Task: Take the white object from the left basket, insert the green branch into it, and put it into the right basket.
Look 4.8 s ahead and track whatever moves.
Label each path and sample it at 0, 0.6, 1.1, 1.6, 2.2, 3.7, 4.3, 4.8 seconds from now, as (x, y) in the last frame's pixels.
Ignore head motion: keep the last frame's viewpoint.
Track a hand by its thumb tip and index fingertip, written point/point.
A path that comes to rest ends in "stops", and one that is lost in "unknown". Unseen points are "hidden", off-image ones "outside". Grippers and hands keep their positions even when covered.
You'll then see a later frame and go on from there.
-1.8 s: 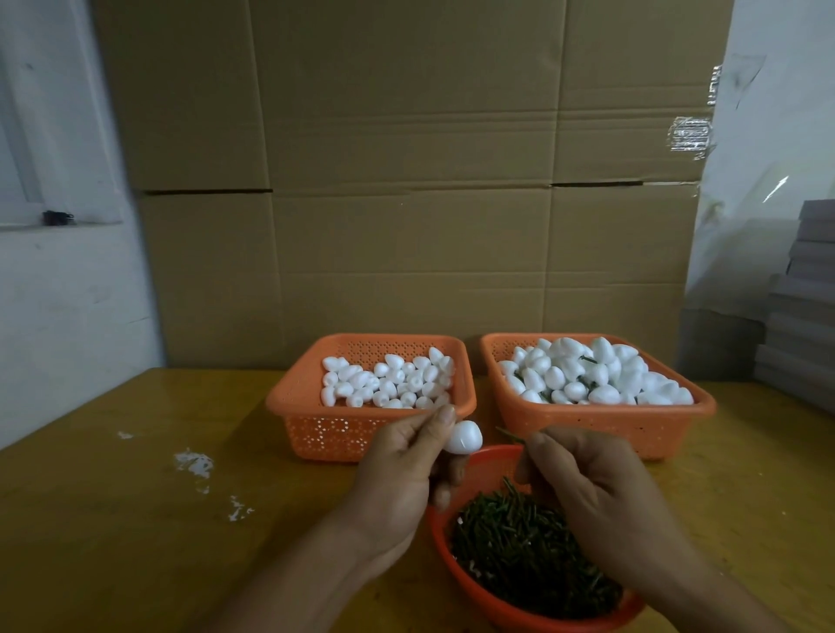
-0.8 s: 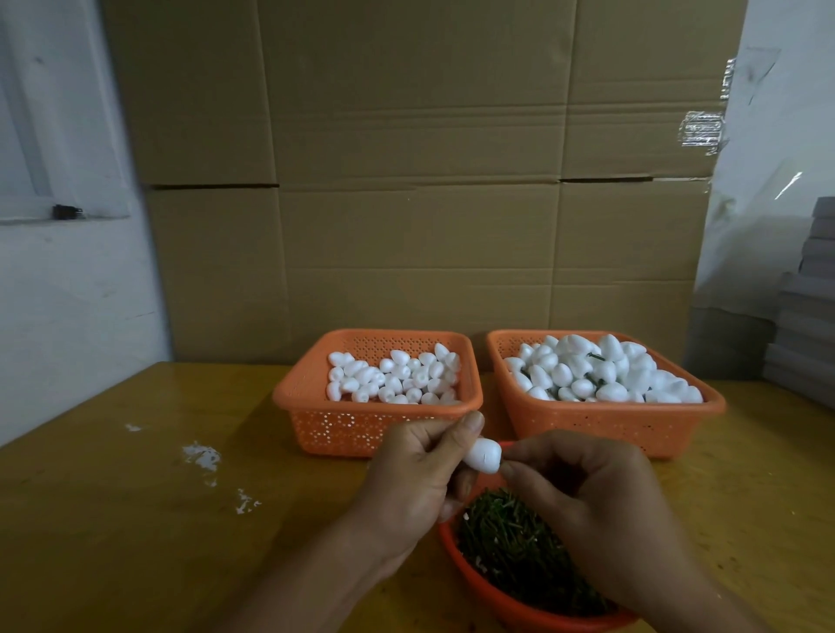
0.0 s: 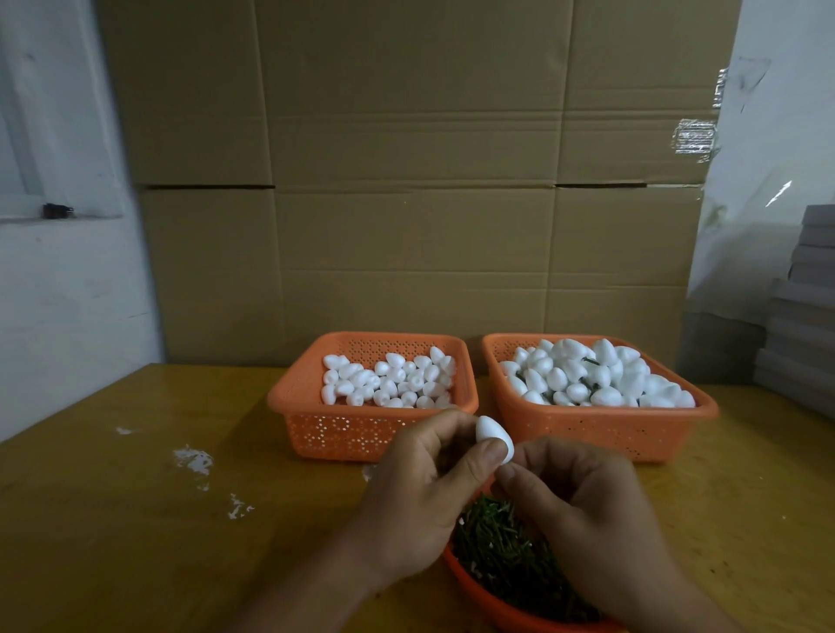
white foam bud: (493, 439) (509, 418) (602, 332) (600, 347) hidden hidden hidden hidden
short green stem: (511, 453) (520, 443) (608, 341) hidden hidden hidden hidden hidden
white foam bud: hidden hidden hidden hidden hidden hidden (474, 412) (477, 446)
left hand: (503, 444)/(508, 446) (498, 427)/(518, 422) (500, 444)/(508, 464) (504, 449)/(506, 476) (406, 372)/(415, 363) (419, 359)/(428, 361) (476, 418)/(484, 409) (492, 459)/(509, 417)
right hand: (494, 472)/(493, 479) (512, 450)/(508, 468) (610, 342)/(608, 364) (617, 355)/(612, 375) (516, 446)/(506, 429) (498, 486)/(491, 455) (501, 506)/(483, 465) (475, 561)/(477, 538)

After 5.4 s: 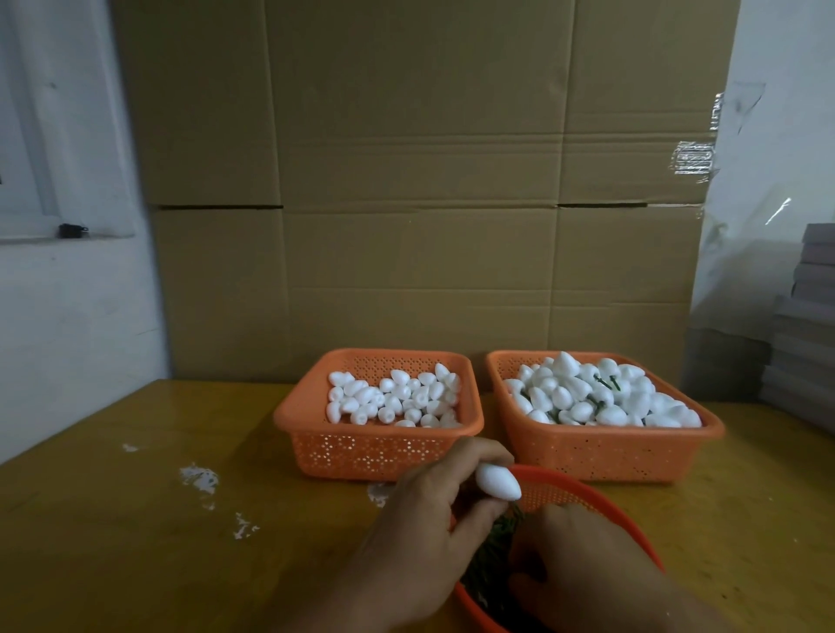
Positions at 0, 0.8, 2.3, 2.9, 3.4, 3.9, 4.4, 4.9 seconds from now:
white foam bud: (497, 482) (462, 463) (470, 475) (477, 462) (474, 456) (482, 455) (612, 367) (601, 366)
short green stem: hidden (502, 475) (486, 478) (494, 478) (549, 437) (589, 407) (620, 384) (616, 374)
left hand: (513, 502)/(520, 467) (460, 443)/(478, 463) (477, 454)/(485, 479) (495, 462)/(499, 482) (490, 455)/(495, 482) (492, 447)/(502, 469) (487, 463)/(507, 484) (484, 463)/(501, 484)
right hand: (502, 568)/(503, 563) (514, 496)/(502, 487) (484, 496)/(480, 482) (483, 492)/(484, 490) (486, 499)/(480, 494) (489, 487)/(484, 488) (618, 390)/(613, 384) (626, 382)/(618, 398)

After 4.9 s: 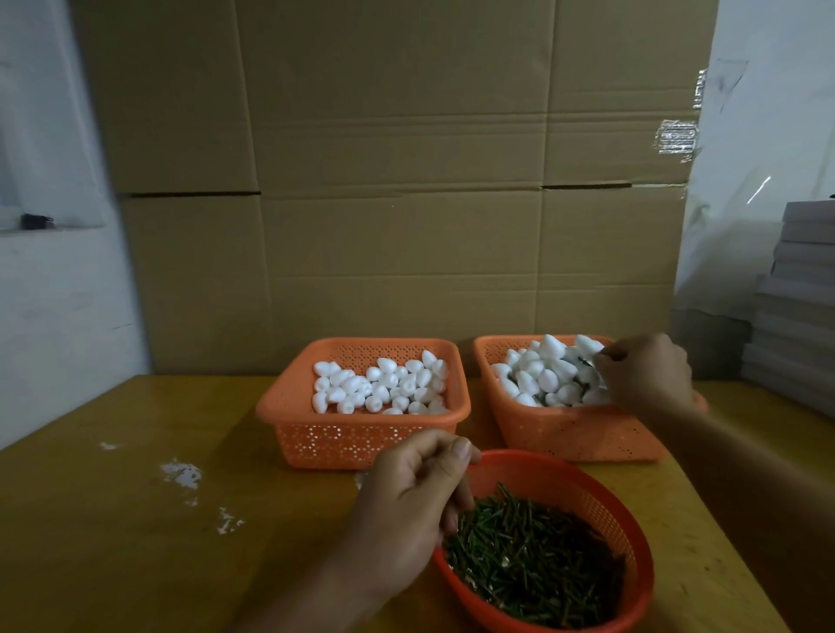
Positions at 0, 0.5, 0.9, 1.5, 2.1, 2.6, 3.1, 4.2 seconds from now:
white foam bud: hidden hidden hidden hidden hidden hidden (442, 380) (465, 439)
left hand: (470, 447)/(488, 468) (467, 438)/(443, 511) (406, 395)/(416, 396) (377, 432)/(369, 425) (377, 433)/(379, 430) (398, 418)/(402, 400) (448, 378)/(464, 352) (474, 445)/(486, 427)
right hand: (612, 362)/(604, 379) (632, 361)/(614, 342) (546, 432)/(537, 394) (539, 447)/(529, 406) (532, 458)/(523, 415) (527, 460)/(517, 419) (507, 504)/(497, 465) (505, 506)/(509, 514)

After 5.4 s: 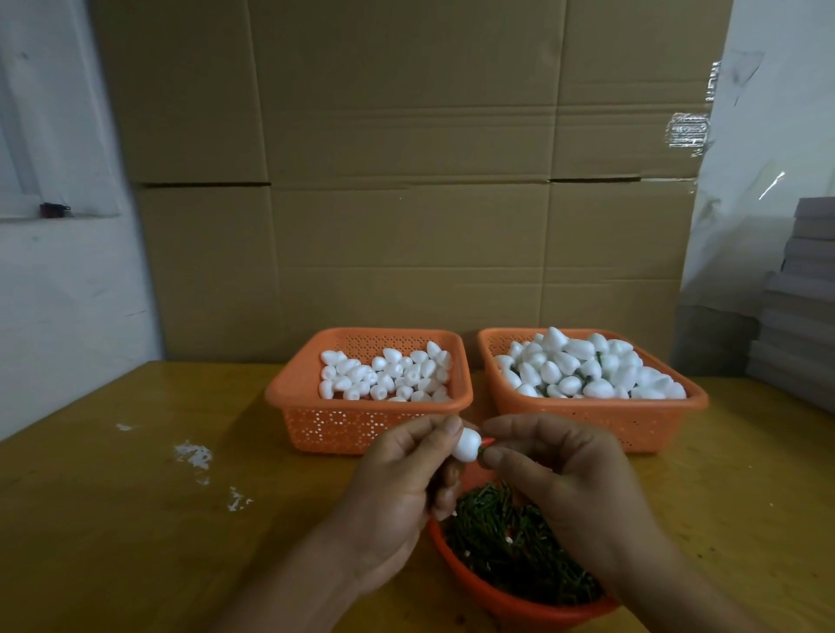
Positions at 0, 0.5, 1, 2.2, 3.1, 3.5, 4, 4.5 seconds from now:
white foam bud: (466, 444) (465, 445) (467, 427) (476, 417) (603, 328) (596, 330) (595, 332) (597, 342)
short green stem: (484, 449) (478, 455) hidden hidden (612, 338) (603, 342) hidden hidden
left hand: (461, 426)/(481, 445) (467, 421)/(477, 454) (479, 433)/(485, 461) (483, 429)/(493, 464) (488, 441)/(500, 466) stops
right hand: (484, 457)/(480, 439) (474, 467)/(474, 430) (484, 456)/(476, 456) (481, 443)/(479, 459) (613, 344)/(606, 350) (594, 332)/(607, 363) (597, 338)/(609, 361) (628, 341)/(612, 325)

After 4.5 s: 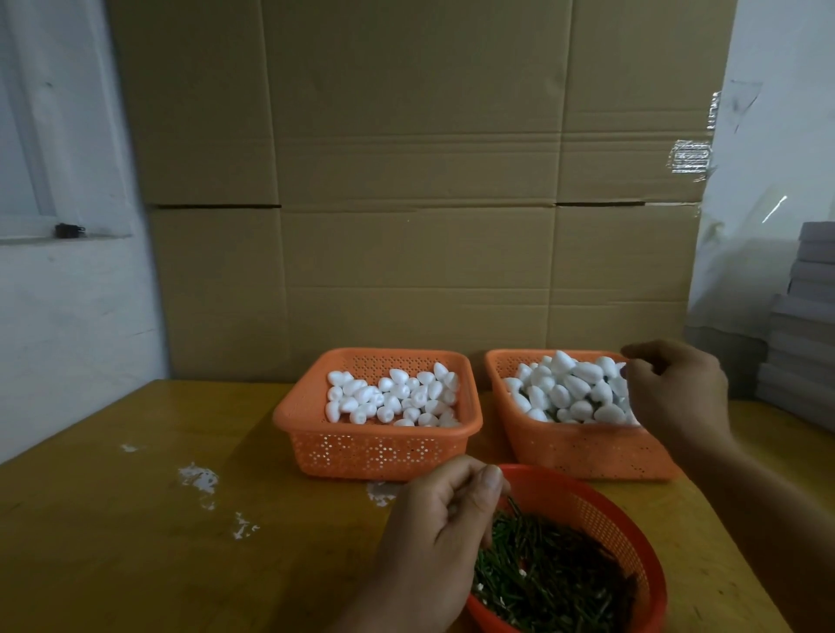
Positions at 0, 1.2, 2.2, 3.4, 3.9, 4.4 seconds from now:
white foam bud: hidden hidden hidden (460, 408) (488, 472) (483, 482)
left hand: (502, 473)/(519, 492) (384, 434)/(363, 423) (389, 444)/(389, 428) (455, 421)/(480, 391) (492, 481)/(515, 445) (515, 481)/(501, 493)
right hand: (639, 365)/(621, 349) (552, 463)/(537, 426) (546, 473)/(529, 440) (536, 488)/(522, 459) (504, 549)/(501, 513) (500, 571)/(495, 543)

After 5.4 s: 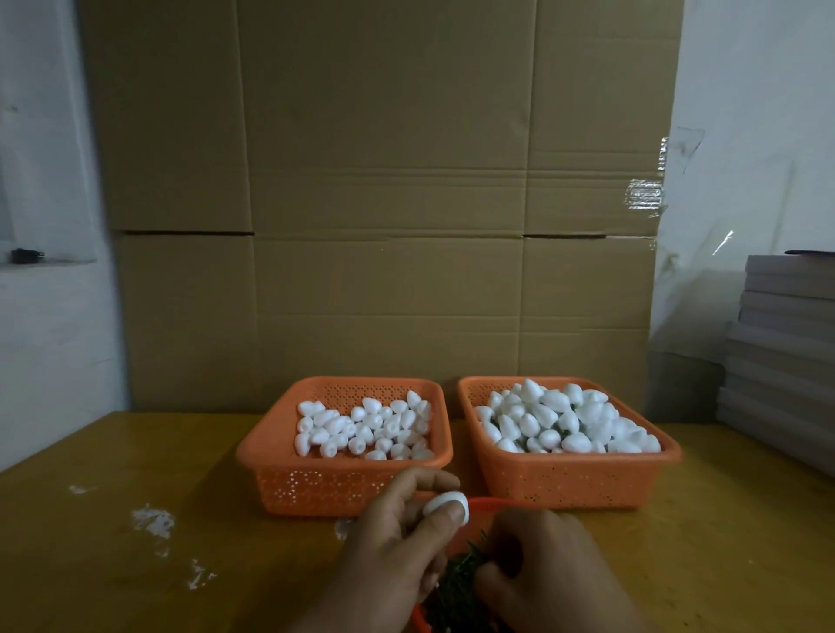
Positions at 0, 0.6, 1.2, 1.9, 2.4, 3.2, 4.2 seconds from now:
white foam bud: (447, 508) (446, 513) (445, 521) (447, 520) (449, 492) (447, 487) (478, 456)
short green stem: hidden (474, 518) (465, 529) (464, 536) hidden hidden (486, 482)
left hand: (469, 502)/(467, 496) (454, 502)/(459, 524) (453, 501)/(462, 529) (463, 509)/(459, 524) (463, 510)/(464, 482) (465, 502)/(469, 476) (472, 514)/(461, 461)
right hand: (479, 566)/(499, 559) (475, 524)/(484, 532) (463, 535)/(472, 548) (459, 546)/(470, 554) (454, 533)/(450, 519) (444, 535)/(442, 526) (481, 493)/(473, 503)

